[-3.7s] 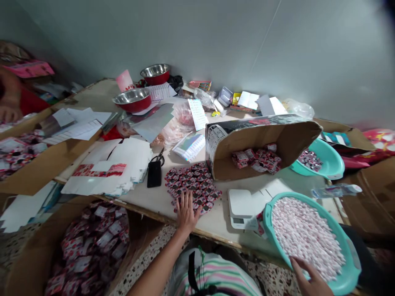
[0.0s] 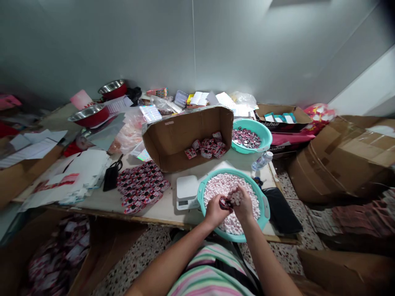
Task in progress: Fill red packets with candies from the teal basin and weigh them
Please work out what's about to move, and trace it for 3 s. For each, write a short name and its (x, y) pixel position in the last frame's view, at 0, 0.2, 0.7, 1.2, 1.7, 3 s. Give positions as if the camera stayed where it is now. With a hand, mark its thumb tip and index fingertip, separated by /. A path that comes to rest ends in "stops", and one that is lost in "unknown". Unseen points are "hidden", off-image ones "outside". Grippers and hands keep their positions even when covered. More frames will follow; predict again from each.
small red candy packet: (225, 203) (225, 203) (224, 202) (224, 203) (215, 202) (221, 207)
left hand: (231, 212)/(228, 200) (231, 211)/(228, 199) (232, 211)/(227, 199) (231, 210)/(227, 198) (224, 209)/(215, 198) (227, 213)/(225, 202)
right hand: (238, 184)/(236, 191) (237, 184)/(235, 190) (236, 183)/(232, 191) (238, 183)/(232, 191) (226, 203)/(228, 199) (236, 187)/(228, 194)

